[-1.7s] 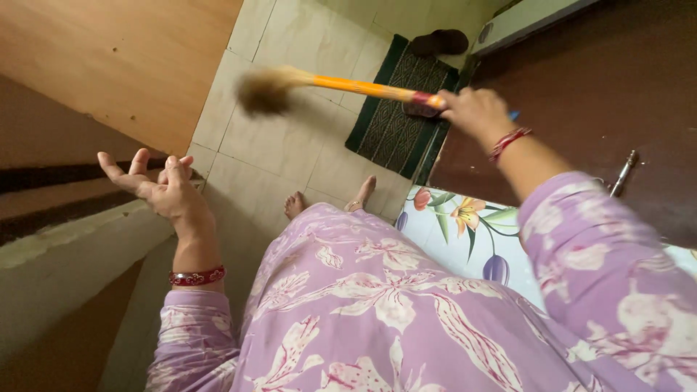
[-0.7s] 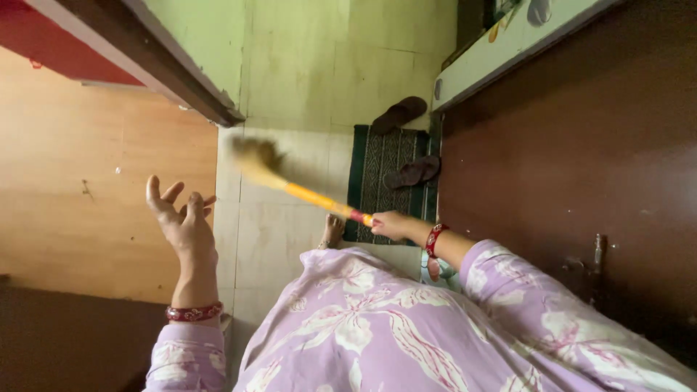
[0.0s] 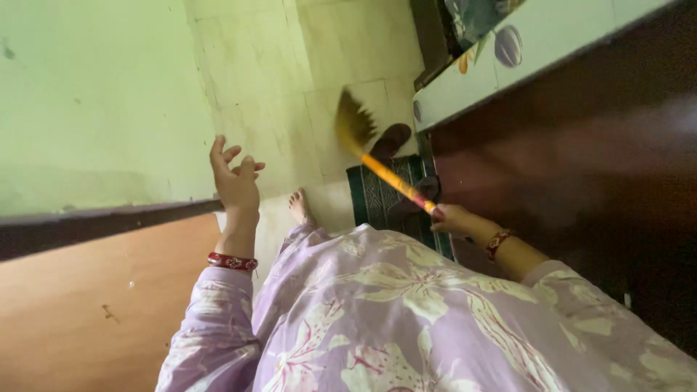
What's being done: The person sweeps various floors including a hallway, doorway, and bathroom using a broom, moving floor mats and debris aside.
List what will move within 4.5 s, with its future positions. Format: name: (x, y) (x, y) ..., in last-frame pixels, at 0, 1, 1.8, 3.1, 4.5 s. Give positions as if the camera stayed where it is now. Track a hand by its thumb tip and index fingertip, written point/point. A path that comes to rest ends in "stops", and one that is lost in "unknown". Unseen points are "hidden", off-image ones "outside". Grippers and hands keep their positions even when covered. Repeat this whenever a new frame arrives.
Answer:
grass broom with orange handle: (383, 172) outside outside outside (273, 82)
left hand: (249, 160)/(221, 138) (240, 20)/(232, 19) outside outside (254, 50)/(247, 52)
right hand: (433, 226)/(439, 216) outside outside outside outside

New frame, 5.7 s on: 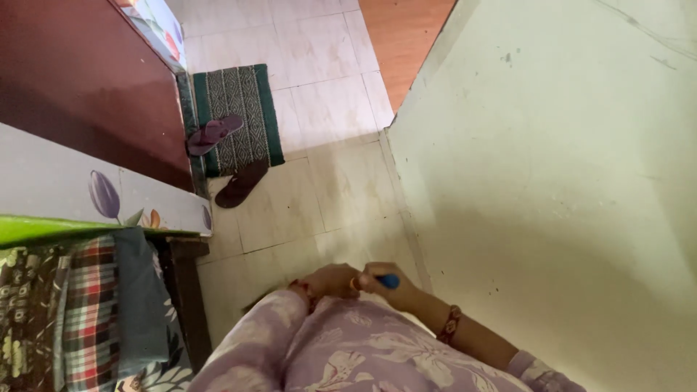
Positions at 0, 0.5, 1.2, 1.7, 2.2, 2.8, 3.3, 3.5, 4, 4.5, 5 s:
grass broom with orange handle: (351, 284) (296, 193) (254, 99) (217, 178) (221, 156) (257, 158) (315, 132) (324, 167) (384, 71) (366, 100) (342, 114)
dark brown slipper: (242, 184) (242, 184) (242, 184) (254, 185) (266, 203) stops
left hand: (357, 289)/(362, 282) (365, 226)/(376, 209) (321, 150)/(331, 120) (287, 195)/(285, 192) (279, 188)/(283, 185) (324, 190)/(328, 188) (379, 173)/(384, 166) (378, 187)/(384, 184) (390, 151)/(399, 143) (369, 145)/(376, 140) (356, 164)/(358, 163)
right hand: (360, 282)/(367, 289) (382, 238)/(383, 242) (265, 138)/(283, 152) (250, 168)/(253, 178) (227, 169)/(237, 172) (302, 163)/(307, 179) (363, 135)/(378, 151) (353, 158)/(370, 170) (342, 169)/(374, 162) (330, 144)/(348, 148) (309, 141)/(330, 152)

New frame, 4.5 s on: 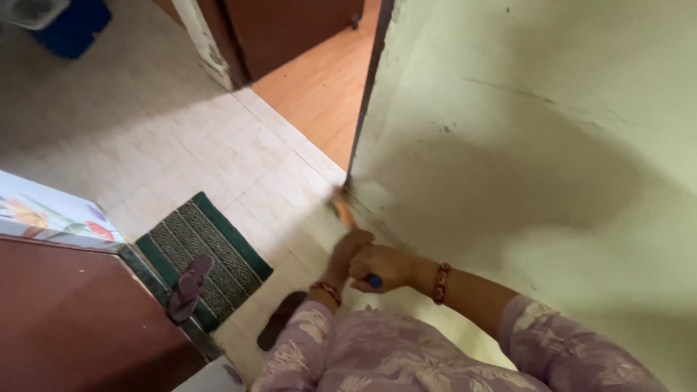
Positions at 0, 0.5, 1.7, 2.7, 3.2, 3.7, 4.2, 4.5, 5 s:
grass broom with orange handle: (348, 220) (342, 252) (256, 208) (27, 5) outside outside outside hidden hidden
left hand: (368, 247)/(371, 240) (374, 279)/(374, 277) (322, 222)/(322, 201) (72, 61)/(53, 36) outside outside outside outside unknown
right hand: (353, 289)/(370, 282) (344, 312)/(367, 308) (298, 214)/(306, 213) (35, 41)/(54, 31) outside outside outside outside unknown

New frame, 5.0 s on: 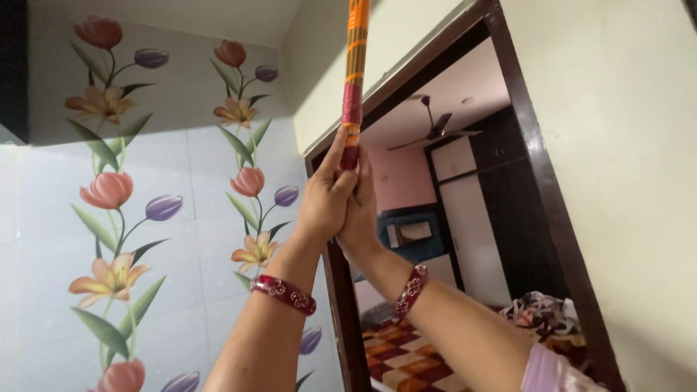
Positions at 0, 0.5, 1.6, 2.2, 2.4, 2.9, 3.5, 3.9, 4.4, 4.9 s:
grass broom with orange handle: (358, 16) (383, 96) (261, 173) (108, 181) (171, 168) (291, 157) (200, 140) (49, 131) (78, 161) (153, 121)
left hand: (353, 174)/(339, 129) (363, 178)/(362, 143) (263, 216)/(263, 200) (138, 232)/(128, 214) (216, 210)/(192, 195) (300, 201)/(289, 183) (237, 178)/(226, 161) (96, 156)/(101, 150) (117, 130)/(117, 123) (172, 137)/(161, 135)
right hand: (344, 173)/(357, 143) (359, 177)/(366, 155) (259, 218)/(254, 222) (133, 235)/(127, 245) (214, 213)/(206, 213) (297, 205)/(289, 205) (237, 190)/(233, 178) (101, 166)/(82, 159) (91, 129)/(70, 139) (172, 155)/(160, 143)

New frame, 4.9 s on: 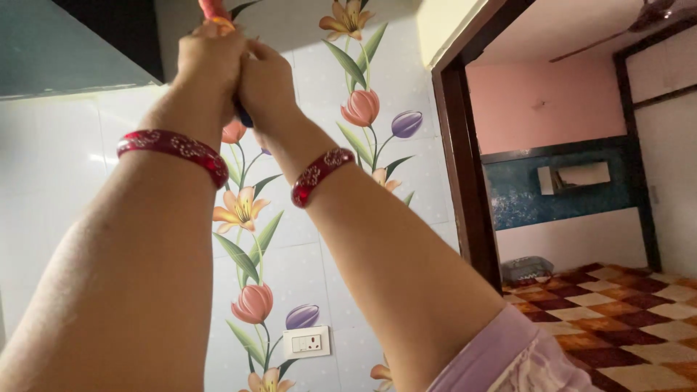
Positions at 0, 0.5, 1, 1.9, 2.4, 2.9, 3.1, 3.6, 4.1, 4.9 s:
grass broom with orange handle: (211, 7) outside outside hidden outside outside outside outside outside (277, 19)
left hand: (239, 29)/(230, 31) (366, 44)/(364, 24) (311, 35)/(266, 23) outside (231, 3)/outside outside outside outside (418, 87)/(402, 59) (333, 116)/(305, 95)
right hand: (241, 55)/(228, 41) (359, 60)/(354, 40) (315, 57)/(299, 37) outside (238, 32)/(211, 42) outside outside (440, 17)/(421, 12) (411, 105)/(399, 111) (331, 138)/(321, 131)

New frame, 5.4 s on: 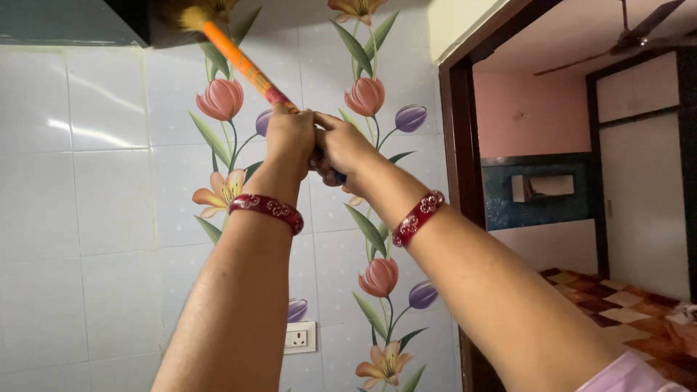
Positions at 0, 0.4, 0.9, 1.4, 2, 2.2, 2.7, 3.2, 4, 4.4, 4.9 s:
grass broom with orange handle: (240, 61) (239, 41) (371, 25) outside (451, 84) (415, 137) (392, 132) (530, 245) (582, 338) outside (137, 215)
left hand: (306, 115)/(288, 108) (303, 122)/(286, 99) (331, 130)/(340, 93) (280, 159)/(285, 144) (294, 148)/(302, 131) (305, 185)/(313, 168) (392, 170)/(415, 145) (596, 317)/(576, 290) outside outside (293, 283)/(284, 269)
right hand: (309, 132)/(295, 125) (303, 126)/(307, 107) (382, 105)/(383, 103) (375, 70)/(382, 53) (474, 184)/(487, 192) (418, 250)/(428, 259) (388, 236)/(388, 187) (604, 387)/(610, 369) unknown

